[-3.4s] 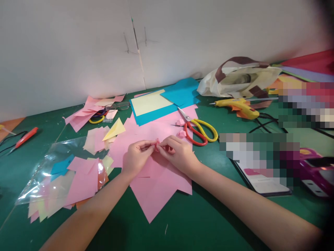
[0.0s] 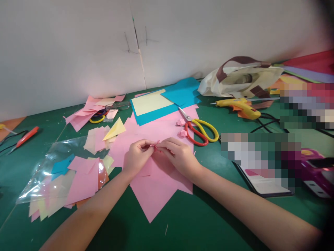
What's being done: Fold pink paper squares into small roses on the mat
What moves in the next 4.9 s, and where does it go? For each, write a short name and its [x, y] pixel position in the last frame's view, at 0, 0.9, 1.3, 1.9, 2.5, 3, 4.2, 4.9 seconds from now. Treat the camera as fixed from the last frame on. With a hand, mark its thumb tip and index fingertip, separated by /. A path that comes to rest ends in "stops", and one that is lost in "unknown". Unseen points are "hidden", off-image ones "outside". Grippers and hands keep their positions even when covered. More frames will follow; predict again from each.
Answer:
left hand: [153, 146]/[157, 144] [158, 149]/[161, 140] [156, 148]/[161, 140] [154, 149]/[160, 137] [156, 148]/[161, 135] [154, 146]/[160, 137] [158, 145]/[150, 126] [157, 146]/[149, 128]

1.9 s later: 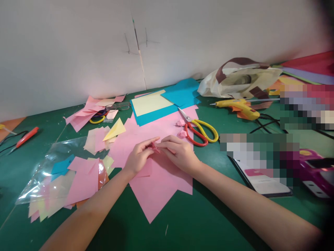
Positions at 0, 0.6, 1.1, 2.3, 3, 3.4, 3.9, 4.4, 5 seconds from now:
left hand: [154, 149]/[159, 138] [155, 149]/[161, 136] [154, 147]/[160, 137] [158, 146]/[150, 126] [157, 146]/[149, 129] [155, 143]/[150, 130] [155, 143]/[153, 135] [155, 144]/[158, 141] [156, 145]/[154, 131]
right hand: [161, 147]/[154, 147] [162, 146]/[154, 149] [160, 146]/[156, 146] [163, 144]/[157, 145] [161, 148]/[155, 148] [162, 147]/[155, 147] [164, 149]/[154, 148] [161, 152]/[155, 154] [164, 144]/[159, 148]

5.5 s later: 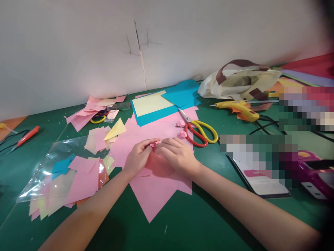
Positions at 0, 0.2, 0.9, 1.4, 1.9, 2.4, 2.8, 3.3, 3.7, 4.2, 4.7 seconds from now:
left hand: [155, 144]/[161, 139] [155, 142]/[157, 137] [159, 145]/[162, 137] [158, 144]/[160, 140] [162, 150]/[164, 135] [159, 146]/[159, 134] [158, 145]/[159, 143] [156, 143]/[163, 141] [155, 140]/[154, 148] [159, 146]/[162, 136] [157, 143]/[161, 135]
right hand: [161, 149]/[157, 153] [162, 148]/[158, 154] [166, 142]/[165, 148] [165, 143]/[167, 150] [165, 145]/[162, 152] [164, 143]/[172, 146] [163, 144]/[171, 147] [164, 146]/[169, 154] [163, 150]/[165, 159] [164, 142]/[172, 146] [163, 147]/[167, 156]

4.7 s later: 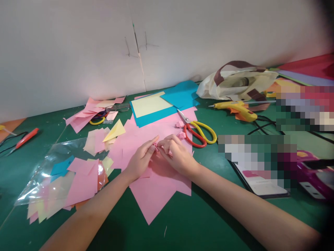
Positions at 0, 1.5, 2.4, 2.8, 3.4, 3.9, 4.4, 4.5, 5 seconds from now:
small pink paper rose: [156, 146] [153, 154] [157, 148] [157, 143] [156, 143] [155, 145] [157, 139] [162, 136] [176, 128]
left hand: [156, 144]/[160, 136] [153, 146]/[158, 157] [153, 142]/[155, 143] [155, 144]/[155, 140] [155, 144]/[156, 140] [155, 147]/[155, 143] [153, 145]/[152, 138] [153, 147]/[152, 139] [171, 184]/[181, 191]
right hand: [162, 148]/[166, 157] [153, 159]/[152, 148] [158, 150]/[150, 140] [160, 149]/[153, 131] [157, 148]/[153, 138] [157, 147]/[154, 142] [161, 142]/[158, 137] [165, 138]/[161, 133] [174, 129]/[171, 123]

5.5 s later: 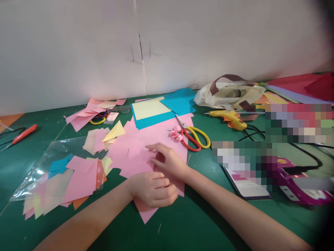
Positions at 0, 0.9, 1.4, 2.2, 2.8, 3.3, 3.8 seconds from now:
pink paper square: [139, 163] [150, 139] [148, 145] [161, 169] [155, 158] [148, 154] [147, 153]
left hand: [174, 195]/[177, 209] [145, 140]/[135, 129] [142, 137]/[140, 133] [164, 164]/[160, 153] [154, 149]/[151, 144] [141, 139]/[139, 147] [135, 139]/[135, 146]
right hand: [151, 160]/[145, 148] [161, 142]/[160, 133] [161, 141]/[161, 148] [158, 148]/[167, 158] [156, 150]/[166, 160] [153, 153]/[167, 163] [164, 141]/[171, 160]

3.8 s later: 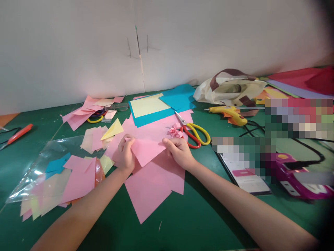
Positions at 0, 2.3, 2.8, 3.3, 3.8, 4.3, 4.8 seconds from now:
pink paper square: [146, 151] [152, 151] [151, 148] [153, 146] [157, 141] [155, 143] [156, 144]
left hand: [133, 136]/[134, 144] [144, 140]/[146, 134] [145, 139]/[147, 132] unknown
right hand: [163, 138]/[171, 157] [169, 151]/[150, 142] [162, 153]/[153, 146] [166, 146]/[154, 152] [158, 145]/[160, 147] [159, 142]/[157, 135] [158, 141]/[158, 146]

